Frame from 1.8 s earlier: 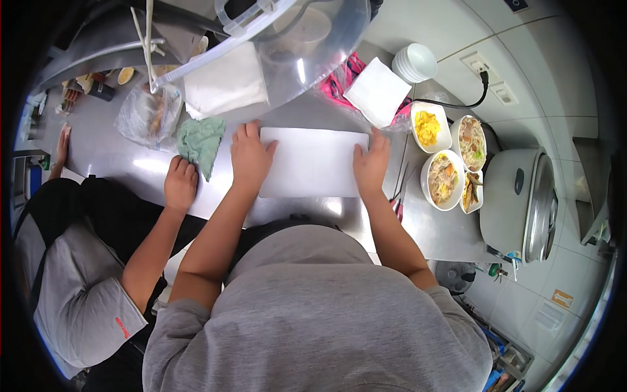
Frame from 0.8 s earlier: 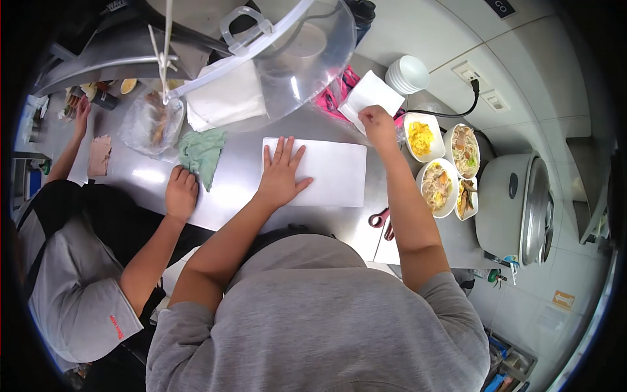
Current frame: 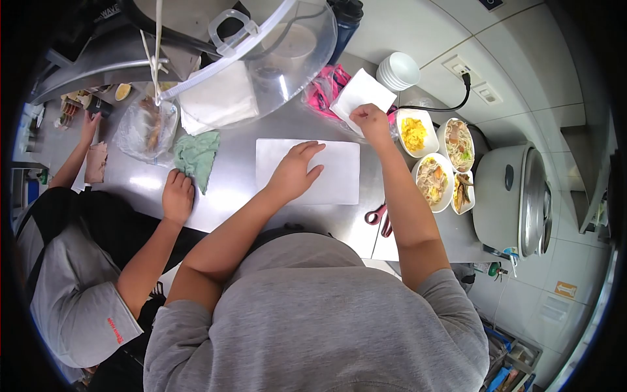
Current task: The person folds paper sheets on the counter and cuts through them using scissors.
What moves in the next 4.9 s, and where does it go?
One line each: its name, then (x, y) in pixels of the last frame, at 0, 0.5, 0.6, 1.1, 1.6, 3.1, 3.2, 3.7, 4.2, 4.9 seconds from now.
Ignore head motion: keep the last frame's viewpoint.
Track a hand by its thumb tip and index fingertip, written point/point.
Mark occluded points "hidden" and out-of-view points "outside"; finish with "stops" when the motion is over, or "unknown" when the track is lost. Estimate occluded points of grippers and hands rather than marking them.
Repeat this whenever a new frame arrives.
white paper sheet: (362, 98) (327, 133) (326, 136) (309, 175) (309, 171) stops
white paper sheet: hidden (364, 99) (364, 99) (364, 99) (364, 99) (364, 99) (364, 99) (364, 99) (364, 97) (326, 143)
left hand: (321, 168)/(322, 147) (332, 156)/(328, 138) (328, 158)/(328, 144) (274, 158)/(271, 150) (271, 152)/(264, 148) (303, 178)/(297, 146) unknown
right hand: (354, 117)/(356, 116) (329, 149)/(327, 147) (330, 153)/(327, 151) (351, 156)/(346, 156) (348, 166)/(360, 151) (352, 117)/(354, 115) (353, 117)/(355, 116) (355, 116)/(356, 115) (356, 116)/(356, 115) (319, 149)/(315, 152)

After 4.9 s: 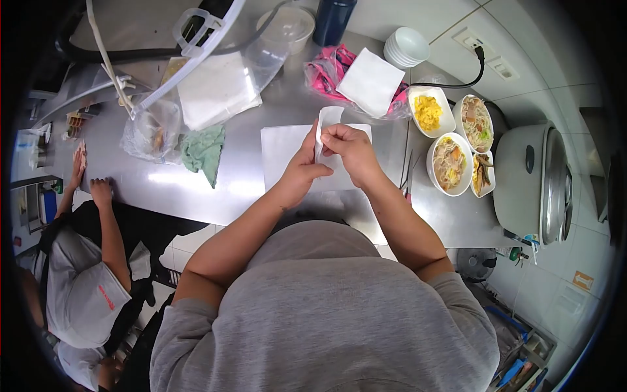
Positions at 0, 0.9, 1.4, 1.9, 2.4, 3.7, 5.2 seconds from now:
stack of white paper sheets: (292, 155) (292, 155) (292, 155) (292, 155) (292, 155) (387, 207) (367, 180)
pink-handled scissors: (407, 186) (407, 186) (407, 186) (407, 186) hidden (438, 261) (443, 238)
white paper sheet: (327, 129) (320, 163) (318, 159) (321, 157) (321, 157) hidden hidden
left hand: (328, 172)/(322, 123) (280, 145)/(276, 143) (276, 141)/(266, 143) (281, 141)/(270, 120) (311, 159)/(309, 132) (364, 172)/(392, 127) (345, 160)/(381, 124)
right hand: (323, 135)/(320, 139) (361, 148)/(365, 133) (362, 143)/(373, 127) (348, 144)/(351, 124) (384, 177)/(402, 162) (407, 261)/(391, 215) (410, 250)/(401, 217)

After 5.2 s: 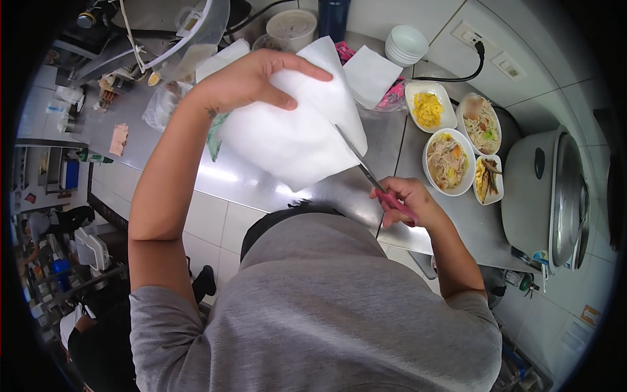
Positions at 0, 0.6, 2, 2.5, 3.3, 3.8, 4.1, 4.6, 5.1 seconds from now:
stack of white paper sheets: (299, 122) (295, 129) (289, 151) (297, 179) (299, 196) (266, 167) (308, 182) (306, 162) (286, 166)
pink-handled scissors: (373, 180) (364, 183) (352, 180) (346, 182) (339, 183) (364, 164) (368, 168) stops
left hand: (289, 111)/(326, 82) (291, 123)/(335, 91) (295, 148)/(338, 110) (310, 178)/(347, 131) (319, 201)/(361, 158) (269, 169)/(307, 117) (291, 190)/(341, 158) (299, 163)/(287, 135) (246, 153)/(238, 141)
right hand: (379, 231)/(373, 195) (365, 231)/(360, 196) (348, 231)/(356, 195) (351, 244)/(338, 192) (341, 239)/(332, 194) (360, 197)/(371, 165) (358, 158)/(350, 117) (336, 138)/(339, 130) (300, 151)/(300, 141)

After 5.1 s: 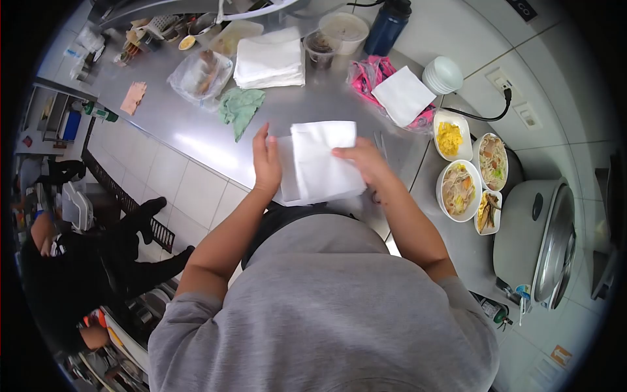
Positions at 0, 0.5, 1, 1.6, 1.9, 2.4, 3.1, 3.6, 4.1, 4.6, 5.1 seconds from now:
stack of white paper sheets: (318, 163) (306, 162) (309, 165) (243, 56) (272, 57) stops
left hand: (278, 141)/(271, 126) (275, 164)/(269, 152) (294, 167)/(281, 145) (215, 34)/(215, 19) (256, 41)/(258, 33) (230, 48)/(234, 54) (243, 69)/(257, 51) (258, 63)/(260, 46) (255, 104)/(252, 77) (274, 178)/(272, 159) (262, 193)/(259, 176)
right hand: (335, 152)/(334, 142) (312, 153)/(325, 136) (320, 161)/(336, 145) (278, 61)/(285, 52) (295, 59)/(305, 51) (295, 52)/(309, 47) (281, 71)/(276, 55) (266, 61)/(269, 46) (354, 90)/(361, 78) (394, 99)/(396, 98) (392, 100)/(395, 99)

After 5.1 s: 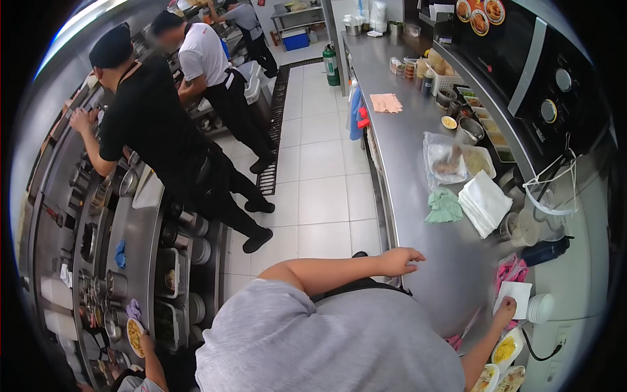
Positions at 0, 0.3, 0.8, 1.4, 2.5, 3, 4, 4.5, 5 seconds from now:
left hand: (415, 269)/(423, 259) (374, 254)/(378, 245) (67, 137)/(73, 140) (275, 220)/(278, 218) (315, 306)/(316, 303) (319, 307)/(318, 305) (333, 308)/(331, 308) (392, 366)/(402, 356) (347, 336)/(358, 333)
right hand: (506, 298)/(507, 298) (503, 298)/(510, 294) (484, 273)/(486, 272) (368, 223)/(372, 214) (399, 285)/(408, 268) stops

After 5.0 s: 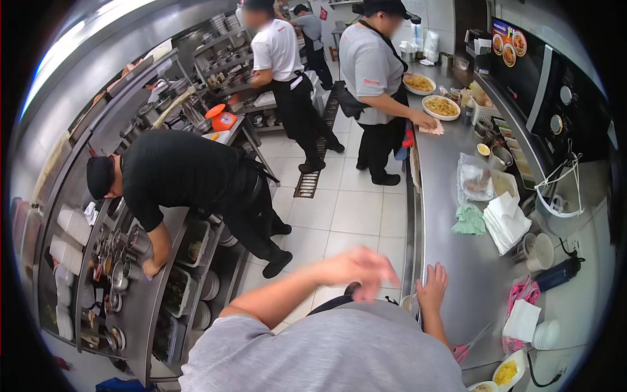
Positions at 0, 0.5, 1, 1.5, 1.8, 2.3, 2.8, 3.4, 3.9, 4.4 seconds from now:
left hand: (380, 278)/(387, 285) (229, 125)/(241, 113) (299, 273)/(297, 277) (353, 262)/(352, 261) (364, 256)/(363, 255) (374, 255)/(373, 257) (392, 258)/(379, 265) (424, 232)/(430, 219) (513, 235)/(513, 225) (469, 227)/(473, 220)
right hand: (421, 283)/(431, 267) (421, 280)/(432, 266) (438, 275)/(451, 268) (439, 275)/(449, 270) (438, 278)/(447, 272) (447, 269)/(453, 262) (440, 274)/(446, 264) (517, 300)/(526, 301) (515, 313)/(520, 316) (518, 317)/(519, 318)

